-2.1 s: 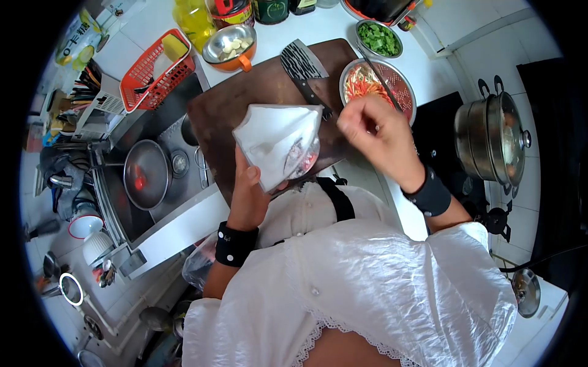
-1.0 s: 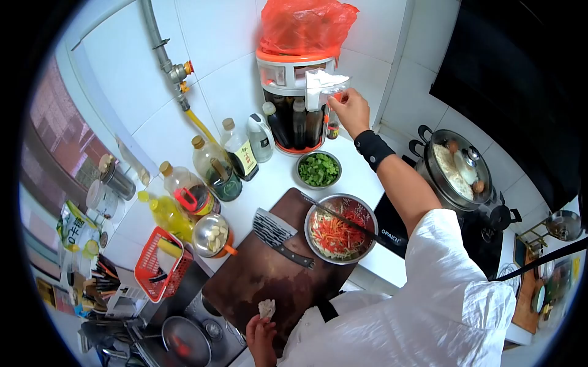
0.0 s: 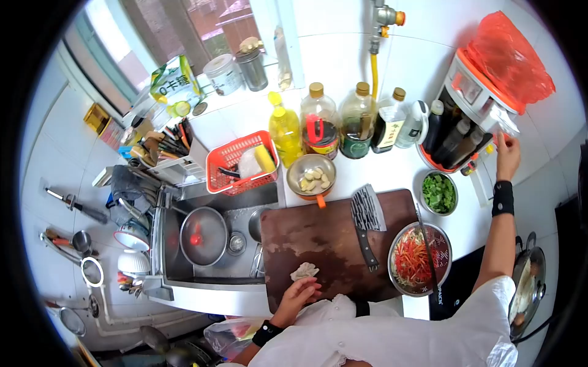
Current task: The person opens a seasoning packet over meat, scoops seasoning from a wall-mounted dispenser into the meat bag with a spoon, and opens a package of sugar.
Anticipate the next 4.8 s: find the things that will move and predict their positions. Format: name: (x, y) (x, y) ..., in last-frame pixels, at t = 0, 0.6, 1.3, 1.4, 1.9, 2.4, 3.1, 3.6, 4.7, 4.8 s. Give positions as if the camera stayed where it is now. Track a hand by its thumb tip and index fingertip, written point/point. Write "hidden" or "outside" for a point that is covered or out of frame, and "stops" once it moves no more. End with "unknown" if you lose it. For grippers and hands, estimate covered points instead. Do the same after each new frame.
clear seasoning drawer with sugar residue: (466, 86) (466, 86) (480, 99) (479, 99) (486, 118) (329, 252) (322, 271) (326, 272) stops
orange and white rotating spice rack: (465, 112) (466, 116) (464, 115) (461, 128) stops
left hand: (311, 288)/(314, 279) (308, 285)/(311, 276) (300, 289)/(303, 279) (301, 290)/(305, 280) (302, 288)/(303, 277) (322, 283)/(296, 236) (330, 295)/(301, 259) (322, 290)/(308, 261) stops
right hand: (500, 132)/(503, 142) (500, 118)/(506, 126) (477, 104)/(484, 111) (476, 102)/(484, 110) (485, 130)/(491, 136) (347, 275)/(356, 271) (339, 283)/(338, 278) (344, 288)/(341, 279) (341, 270)/(339, 263) (348, 272)/(344, 265)

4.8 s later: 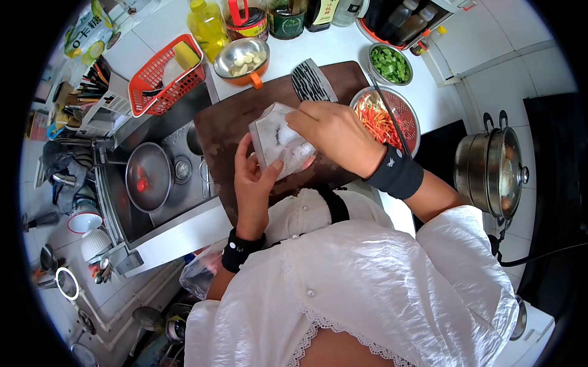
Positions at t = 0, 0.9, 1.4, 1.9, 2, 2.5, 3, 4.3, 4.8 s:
clear seasoning drawer with sugar residue: (280, 140) (268, 135) (273, 131) (282, 141) (280, 141) (280, 147) (289, 155) stops
small white plastic spoon: hidden (291, 131) (290, 137) (322, 132) (325, 124) (323, 143) (314, 160) (313, 164) (315, 173)
left hand: (279, 162)/(252, 137) (272, 160)/(231, 133) (270, 158)/(239, 136) (255, 158)/(258, 137) (252, 158)/(256, 136) (244, 152)/(260, 136) (258, 153)/(273, 151) (251, 142)/(278, 142) (252, 144)/(274, 142)
right hand: (304, 130)/(298, 120) (306, 121)/(308, 117) (303, 154)/(299, 147) (342, 118)/(338, 117) (344, 118)/(338, 116) (348, 134)/(341, 132) (333, 159)/(325, 156) (331, 166)/(324, 160) (334, 171)/(327, 165)

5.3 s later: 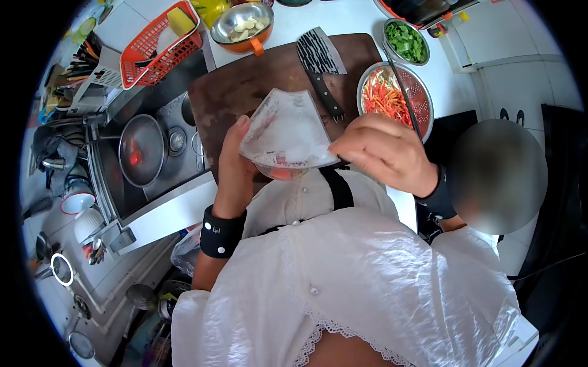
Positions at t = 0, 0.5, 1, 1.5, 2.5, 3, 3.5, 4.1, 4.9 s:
clear seasoning drawer with sugar residue: (288, 134) (295, 139) (292, 138) (295, 140) (284, 115) (280, 118) (285, 121) (290, 128) (291, 132)
small white plastic spoon: (324, 151) (302, 155) (300, 153) (306, 140) (318, 117) (315, 118) (324, 118) (337, 137) (307, 119)
left hand: (242, 118)/(269, 117) (256, 120)/(283, 120) (254, 116)/(281, 119) (254, 117)/(279, 121) (245, 122)/(243, 105) (243, 132)/(235, 105) (236, 124)/(250, 111) (239, 124)/(262, 111) (245, 125)/(263, 111)
right hand: (344, 156)/(337, 146) (331, 163)/(322, 154) (326, 162)/(318, 151) (332, 134)/(324, 125) (340, 126)/(338, 119) (339, 127)/(336, 118) (348, 120)/(344, 114) (362, 129)/(356, 128) (336, 139)/(330, 130)

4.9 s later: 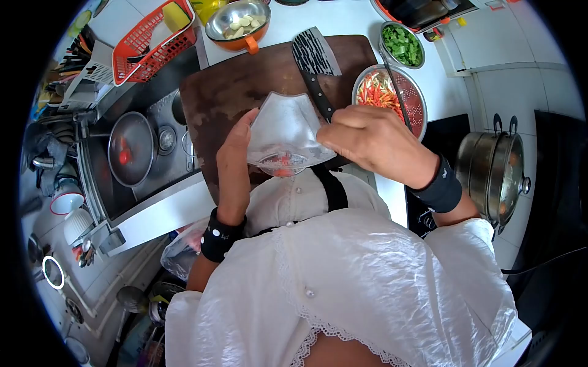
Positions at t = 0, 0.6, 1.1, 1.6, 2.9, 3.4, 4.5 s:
clear seasoning drawer with sugar residue: (287, 134) (276, 137) (256, 136) (260, 118) (258, 123) stops
small white plastic spoon: (304, 120) (288, 111) (279, 110) (295, 67) (273, 74) stops
left hand: (240, 126)/(258, 112) (237, 141)/(248, 133) (222, 142)/(233, 133) (232, 121)/(231, 107) unknown
right hand: (334, 143)/(329, 134) (297, 104)/(291, 97) (289, 107)/(286, 101) (312, 84)/(309, 80) (319, 94)/(317, 89) (321, 97)/(317, 93) (368, 105)/(354, 91)

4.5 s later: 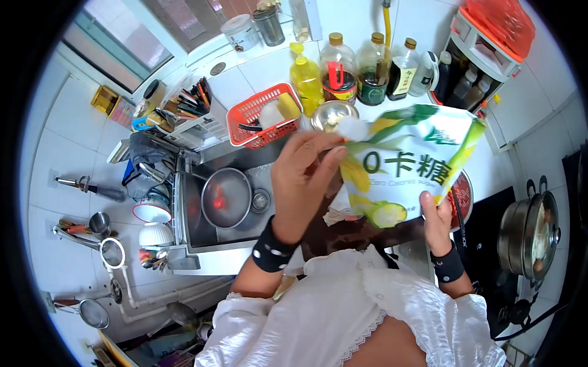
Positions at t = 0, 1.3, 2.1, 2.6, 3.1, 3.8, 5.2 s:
green and white sugar pouch: (407, 165) (424, 201) (403, 211) (395, 211) (390, 212) (375, 204) (358, 203)
small white screw cap: (349, 129) (370, 179) (357, 196) (342, 197) hidden hidden (380, 233)
left hand: (340, 155)/(332, 135) (372, 188)/(378, 171) (361, 192)/(365, 193) (347, 182)/(350, 200) (335, 181)/(332, 195) (381, 236)/(384, 231) (386, 220)/(389, 222)
right hand: (422, 195)/(415, 186) (445, 220)/(444, 217) (430, 227)/(431, 224) (421, 229)/(424, 227) (417, 229)/(423, 226) (404, 214)/(412, 212) (374, 201)/(393, 198)

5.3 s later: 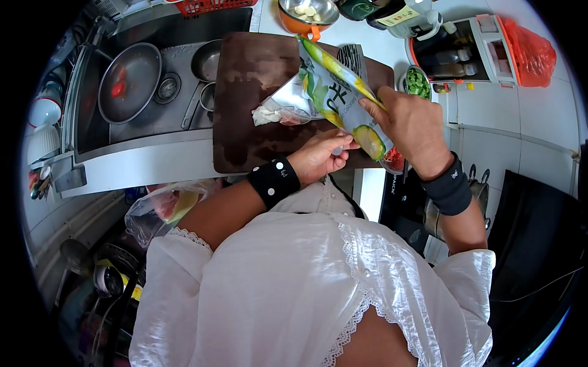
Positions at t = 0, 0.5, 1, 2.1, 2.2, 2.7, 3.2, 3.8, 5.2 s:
small white screw cap: (336, 151) (336, 152) (330, 152) (332, 154) (333, 153) (339, 163) (343, 167) stops
left hand: (349, 136)/(352, 138) (348, 137)/(351, 139) (339, 138)/(344, 140) (345, 138)/(349, 133) (345, 138)/(350, 133) (354, 153)/(360, 149) (360, 157)/(364, 156) stops
right hand: (365, 105)/(388, 110) (362, 103)/(387, 111) (356, 99)/(383, 108) (405, 111)/(397, 103) (405, 107)/(396, 99) (404, 110)/(393, 106) (407, 115)/(399, 113) (404, 107)/(397, 106) (373, 120)/(389, 101)

